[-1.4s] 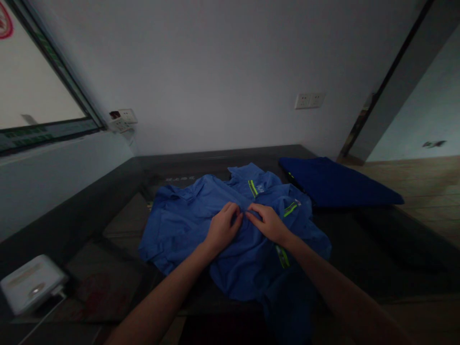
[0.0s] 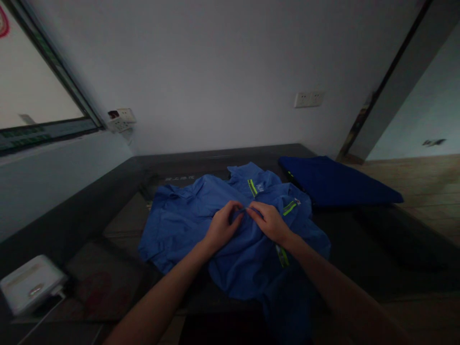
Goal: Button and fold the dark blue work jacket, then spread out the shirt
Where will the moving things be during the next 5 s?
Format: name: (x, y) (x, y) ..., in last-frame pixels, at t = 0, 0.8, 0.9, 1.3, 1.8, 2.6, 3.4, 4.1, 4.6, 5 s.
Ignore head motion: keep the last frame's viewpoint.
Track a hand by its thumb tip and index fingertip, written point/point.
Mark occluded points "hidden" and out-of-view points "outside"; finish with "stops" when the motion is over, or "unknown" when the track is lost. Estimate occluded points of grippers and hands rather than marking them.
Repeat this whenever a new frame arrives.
left hand: (241, 216)/(243, 209) (238, 216)/(239, 215) (239, 217)/(239, 216) (223, 197)/(222, 198) (240, 212)/(240, 215) (236, 211)/(238, 209) (241, 214)/(239, 218) (241, 215)/(242, 214) (242, 212)/(241, 209) (239, 217)/(240, 216)
right hand: (247, 210)/(248, 217) (269, 190)/(267, 197) (269, 191)/(266, 197) (258, 199)/(257, 200) (241, 219)/(247, 217) (245, 211)/(247, 219) (244, 212)/(251, 221) (245, 211)/(249, 221) (245, 211)/(251, 220) (243, 216)/(246, 222)

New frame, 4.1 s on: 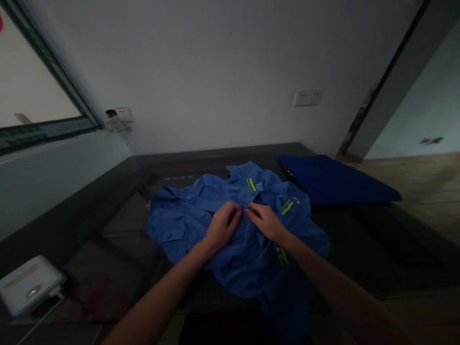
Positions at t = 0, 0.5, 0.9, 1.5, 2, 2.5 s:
left hand: (240, 214)/(241, 213) (241, 211)/(240, 209) (238, 216)/(239, 215) (240, 215)/(244, 208) (236, 217)/(240, 215) (225, 200)/(227, 201)
right hand: (244, 211)/(248, 220) (244, 210)/(250, 219) (242, 215)/(245, 222) (245, 210)/(248, 218) (242, 214)/(245, 221) (235, 232)/(241, 231)

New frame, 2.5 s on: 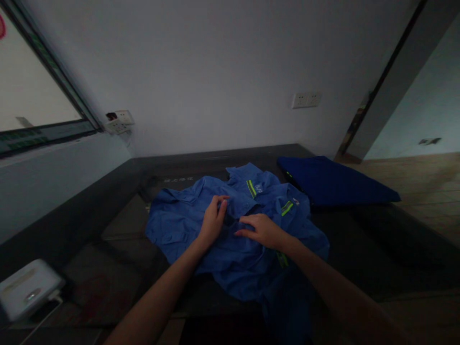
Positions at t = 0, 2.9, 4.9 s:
light blue work shirt with reflective stripes: (236, 238) (257, 231) (134, 197)
left hand: (224, 202)/(227, 204) (264, 224)/(257, 190) (170, 195)/(168, 190)
right hand: (235, 234)/(241, 233) (271, 216)/(267, 209) (275, 209)/(272, 210)

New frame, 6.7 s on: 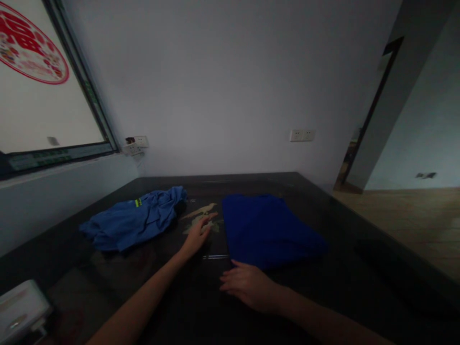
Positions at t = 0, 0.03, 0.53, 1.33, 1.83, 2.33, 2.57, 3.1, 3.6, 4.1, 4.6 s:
dark blue work jacket with reflective stripes: (266, 230) (265, 230) (265, 231) (253, 205) (253, 232) (257, 243) (258, 245) (259, 247) (259, 247) (263, 245) (245, 266)
left hand: (209, 228)/(211, 219) (209, 229)/(212, 220) (224, 215)/(223, 214) (239, 204)/(239, 199) (262, 311)/(268, 300) unknown
right hand: (230, 293)/(218, 294) (230, 293)/(218, 292) (267, 256)/(269, 258) (251, 227)/(246, 226) (293, 229)/(290, 233) (288, 228)/(286, 227) (291, 226)/(287, 223) (260, 251)/(258, 229) (265, 254)/(254, 228) (335, 258)/(335, 250) (337, 271)/(342, 254)

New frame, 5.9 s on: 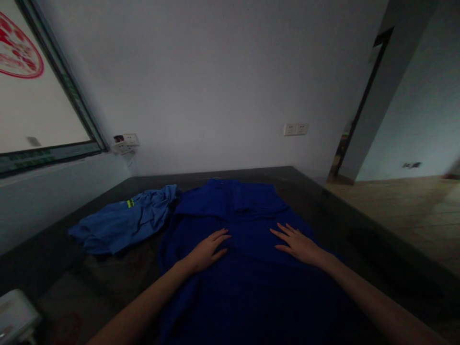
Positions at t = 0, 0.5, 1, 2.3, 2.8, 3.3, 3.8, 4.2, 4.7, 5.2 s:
dark blue work jacket with reflective stripes: (244, 259) (245, 256) (245, 256) (244, 257) (244, 256) (243, 252) (247, 242) (250, 241) (241, 237) (245, 221)
left hand: (226, 251)/(233, 238) (241, 235)/(246, 233) (242, 227)/(244, 218) (211, 214)/(211, 211) outside/(294, 332) (238, 340)/(260, 309) (214, 252)/(225, 242) (222, 238)/(231, 241) (242, 320)/(253, 283) (193, 231)/(206, 229)
right hand: (275, 248)/(270, 231) (265, 221)/(260, 213) (260, 204)/(260, 195) (289, 197)/(283, 194) (264, 202)/(260, 195) (266, 208)/(266, 202) (283, 216)/(286, 212) (279, 205)/(280, 202) (268, 205)/(270, 199) (287, 212)/(291, 212)

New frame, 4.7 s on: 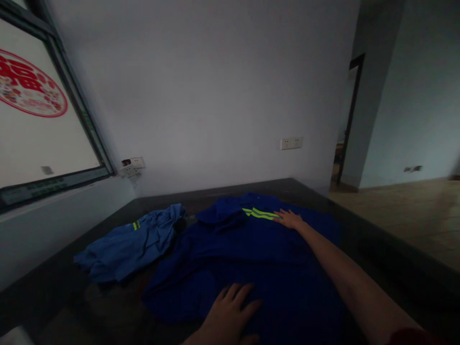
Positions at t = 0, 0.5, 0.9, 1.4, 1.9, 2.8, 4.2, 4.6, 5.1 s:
dark blue work jacket with reflective stripes: (248, 254) (251, 236) (255, 244) (254, 257) (258, 263) (261, 281) (257, 273) (253, 269) (250, 269)
left hand: outside/(265, 304) (200, 250)/(212, 248) (227, 266)/(226, 256) (227, 306)/(225, 308) (205, 283)/(206, 286) (198, 320)/(198, 317) (238, 276)/(246, 269) (308, 294)/(316, 278) (294, 265)/(303, 262)
right hand: (273, 219)/(275, 212) (293, 225)/(297, 225) (292, 214)/(291, 205) (293, 221)/(294, 218) (305, 235)/(309, 234) (319, 244)/(317, 242) (289, 238)/(287, 239) (290, 235)/(286, 229) (286, 230)/(285, 226)

